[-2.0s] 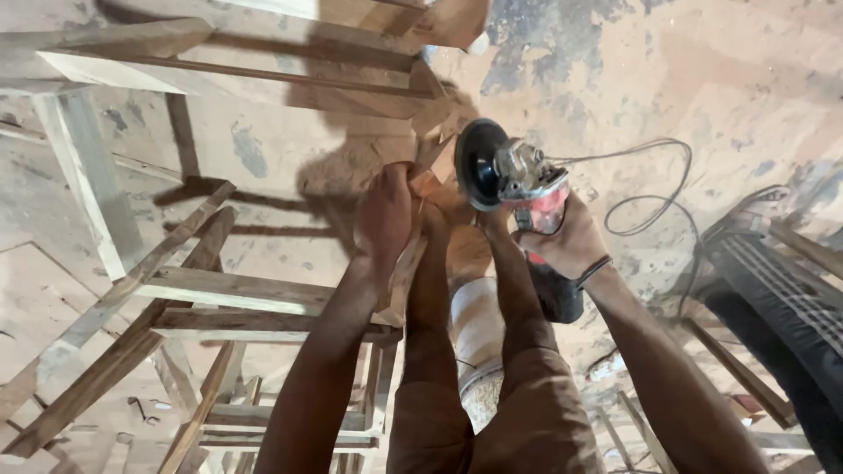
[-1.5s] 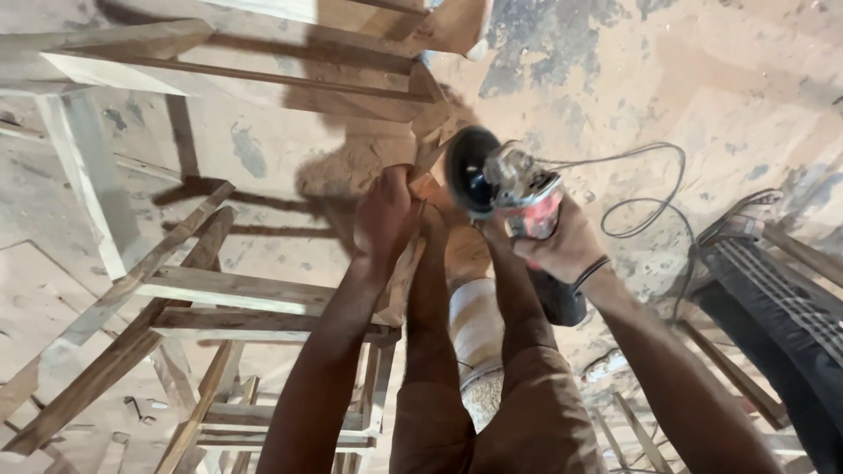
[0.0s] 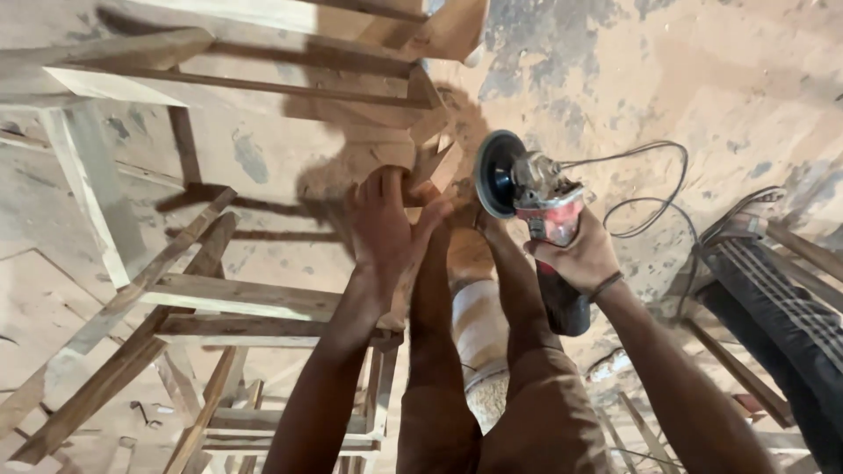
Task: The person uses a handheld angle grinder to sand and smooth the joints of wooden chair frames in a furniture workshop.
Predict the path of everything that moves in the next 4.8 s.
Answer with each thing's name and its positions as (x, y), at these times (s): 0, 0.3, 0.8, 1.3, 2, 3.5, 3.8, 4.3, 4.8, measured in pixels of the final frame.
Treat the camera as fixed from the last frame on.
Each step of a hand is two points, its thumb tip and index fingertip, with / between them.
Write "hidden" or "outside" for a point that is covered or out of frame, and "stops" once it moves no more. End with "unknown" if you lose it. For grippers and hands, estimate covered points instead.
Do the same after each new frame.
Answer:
red and black angle grinder: (549, 221) (566, 238) (553, 238) (550, 237) (551, 236) (541, 224) (522, 242) (521, 244) (551, 224)
small angled wooden block: (432, 174) (396, 204) (384, 141) (386, 142) (370, 143) (435, 180) (425, 181) (420, 187) (436, 181)
left hand: (445, 202)/(403, 168) (417, 194)/(392, 188) (378, 118)/(387, 132) (372, 126)/(372, 126) (360, 139)/(371, 138) (407, 186)/(395, 178) (399, 183)/(394, 175) (405, 187)/(393, 174) (408, 192)/(396, 177)
right hand: (532, 246)/(546, 216) (547, 261)/(553, 235) (531, 261)/(540, 235) (529, 262)/(537, 235) (529, 260)/(543, 233) (528, 250)/(537, 220) (503, 267)/(521, 226) (503, 272)/(522, 223) (532, 246)/(549, 219)

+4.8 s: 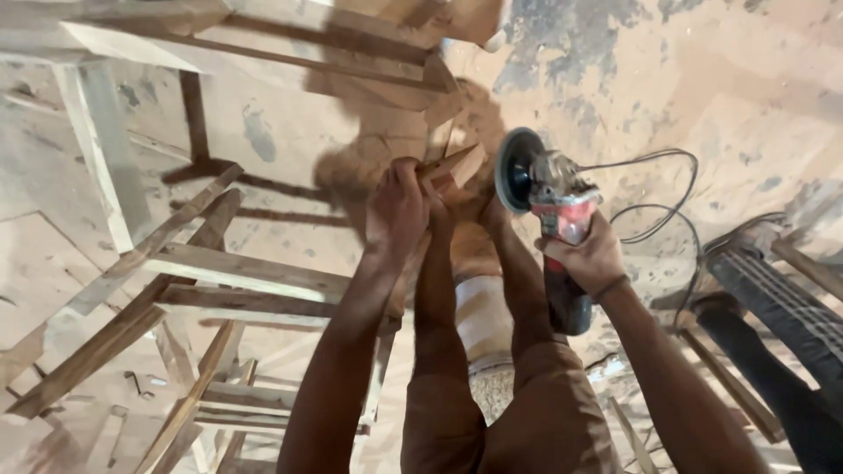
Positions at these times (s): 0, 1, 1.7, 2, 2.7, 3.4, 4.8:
red and black angle grinder: (562, 221) (554, 243) (555, 238) (554, 234) (529, 229) (528, 224) (561, 240)
small angled wooden block: (449, 170) (398, 118) (406, 119) (379, 131) (436, 160) (430, 177) (366, 178)
left hand: (420, 179)/(408, 163) (399, 102)/(392, 104) (408, 104)/(398, 107) (379, 129)/(378, 116) (414, 173)/(399, 161) (420, 183)/(410, 169) (369, 194)/(355, 171)
right hand: (541, 242)/(560, 216) (532, 266)/(555, 244) (532, 260)/(549, 238) (533, 257)/(555, 237) (515, 257)/(530, 217) (513, 252)/(529, 212) (544, 264)/(562, 239)

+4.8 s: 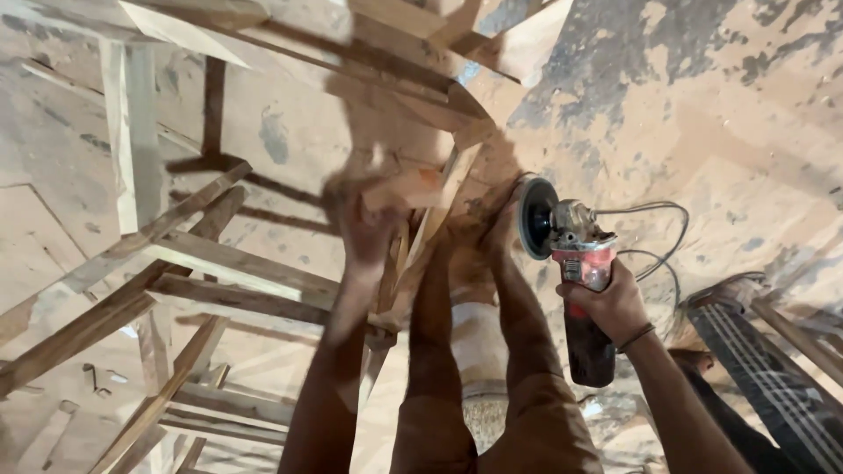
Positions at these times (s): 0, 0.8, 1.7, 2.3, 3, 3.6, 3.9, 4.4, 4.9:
red and black angle grinder: (581, 269) (573, 268) (582, 266) (571, 270) (557, 246) (565, 248) (578, 265) stops
small angled wooden block: (403, 192) (434, 142) (430, 168) (462, 178) (468, 189) (463, 190) (399, 212) (413, 128) (420, 133)
left hand: (406, 207)/(392, 184) (440, 124)/(446, 126) (414, 164)/(421, 139) (446, 202)/(434, 173) (449, 207)/(442, 185) (469, 220)/(438, 184) (412, 224)/(392, 221) (422, 125)/(429, 130) (422, 118)/(420, 123)
right hand: (563, 291)/(581, 268) (553, 290)/(564, 266) (561, 290)/(574, 263) (556, 290)/(576, 258) (541, 266)/(550, 235) (547, 269)/(571, 247) (557, 287)/(568, 263) stops

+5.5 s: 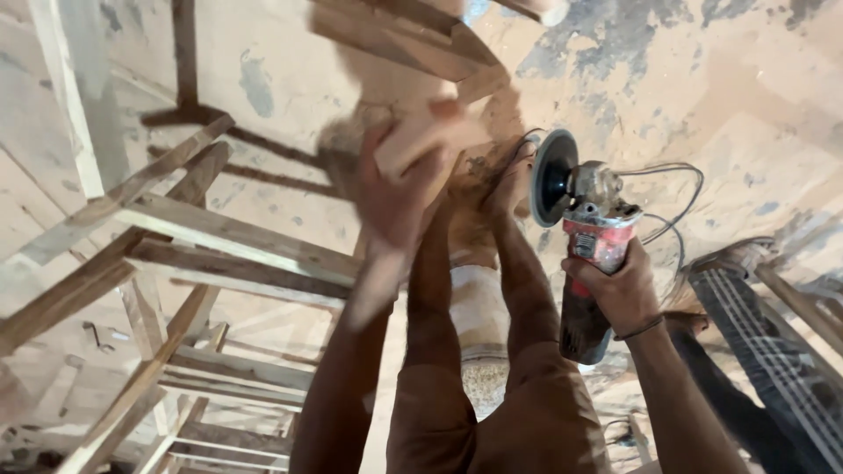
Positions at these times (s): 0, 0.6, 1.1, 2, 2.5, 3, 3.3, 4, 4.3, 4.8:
red and black angle grinder: (595, 244) (575, 251) (555, 240) (575, 228) (585, 239) (577, 240) stops
small angled wooden block: (427, 136) (466, 170) (458, 170) (461, 174) (399, 88) (425, 65) (429, 69) (432, 70) (437, 69) (440, 70)
left hand: (443, 152)/(403, 121) (439, 190)/(443, 154) (441, 183)/(438, 164) (446, 187)/(426, 167) (407, 70)/(408, 92) (432, 50)/(431, 56) (435, 52)/(430, 60) (437, 51)/(430, 48) (443, 51)/(432, 53) (444, 53)/(437, 59)
right hand: (569, 264)/(587, 240) (555, 276)/(580, 240) (534, 263)/(558, 226) (561, 249)/(580, 217) (562, 261)/(576, 238) stops

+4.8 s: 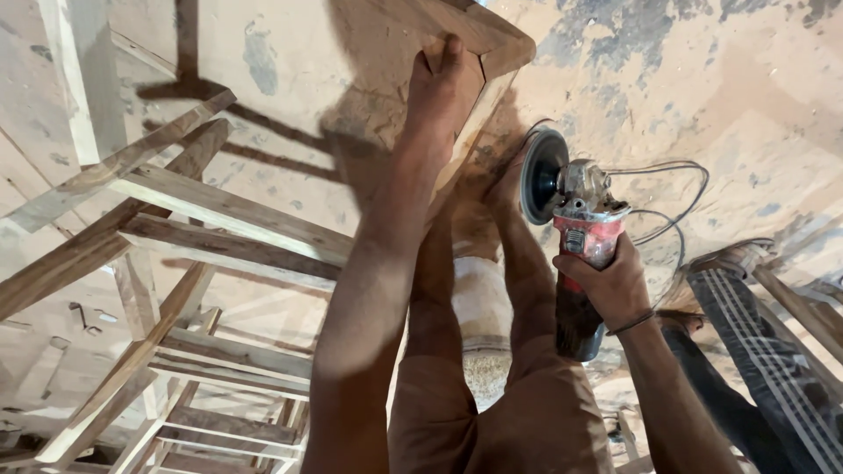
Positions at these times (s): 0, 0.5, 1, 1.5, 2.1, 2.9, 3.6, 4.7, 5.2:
red and black angle grinder: (586, 237) (590, 235) (596, 234) (581, 233) (577, 216) (568, 231) (563, 242) (577, 252) (579, 248)
small angled wooden block: (452, 58) (461, 61) (465, 104) (484, 133) (487, 142) (477, 140) (481, 136) (439, 57) (448, 58)
left hand: (458, 40)/(449, 46) (436, 30)/(431, 30) (461, 123)/(433, 94) (461, 153)/(454, 127) (455, 148)/(451, 138) (446, 147)/(447, 131) (447, 164)/(443, 130) (445, 41)/(444, 44) (460, 37)/(450, 46)
right hand: (561, 262)/(588, 236) (563, 259)/(588, 233) (570, 257)/(592, 233) (559, 259)/(585, 224) (552, 239)/(576, 205) (544, 262)/(579, 218) (540, 275)/(572, 241) (552, 275)/(577, 248) (551, 274)/(579, 252)

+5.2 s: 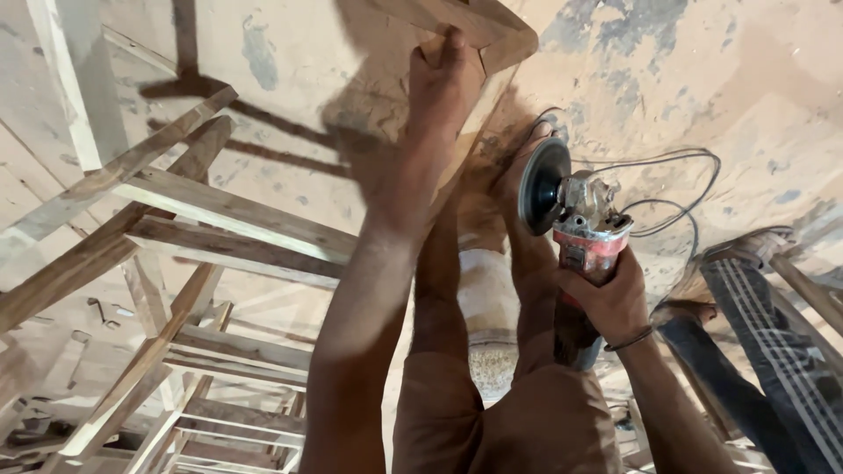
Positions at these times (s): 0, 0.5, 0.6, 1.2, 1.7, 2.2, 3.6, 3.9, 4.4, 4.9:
red and black angle grinder: (587, 246) (590, 243) (593, 245) (595, 243) (599, 244) (591, 249) (602, 231) (590, 238) (577, 233) (580, 235)
small angled wooden block: (450, 54) (460, 62) (463, 65) (468, 41) (473, 41) (465, 144) (473, 165) (411, 106) (416, 58) (431, 55)
left hand: (462, 32)/(453, 41) (414, 44)/(443, 25) (427, 25)/(466, 21) (462, 14)/(463, 33) (461, 14)/(464, 29) (436, 162)/(424, 126) (440, 177)/(433, 150) (387, 104)/(383, 92) (425, 51)/(435, 56) (434, 41)/(444, 54)
right hand: (559, 273)/(588, 250) (561, 269)/(586, 247) (562, 267)/(589, 246) (564, 268)/(593, 246) (567, 266)/(595, 243) (564, 272)/(594, 242) (578, 250)/(604, 222) (565, 262)/(588, 238) (554, 260)/(576, 236) (555, 259)/(576, 239)

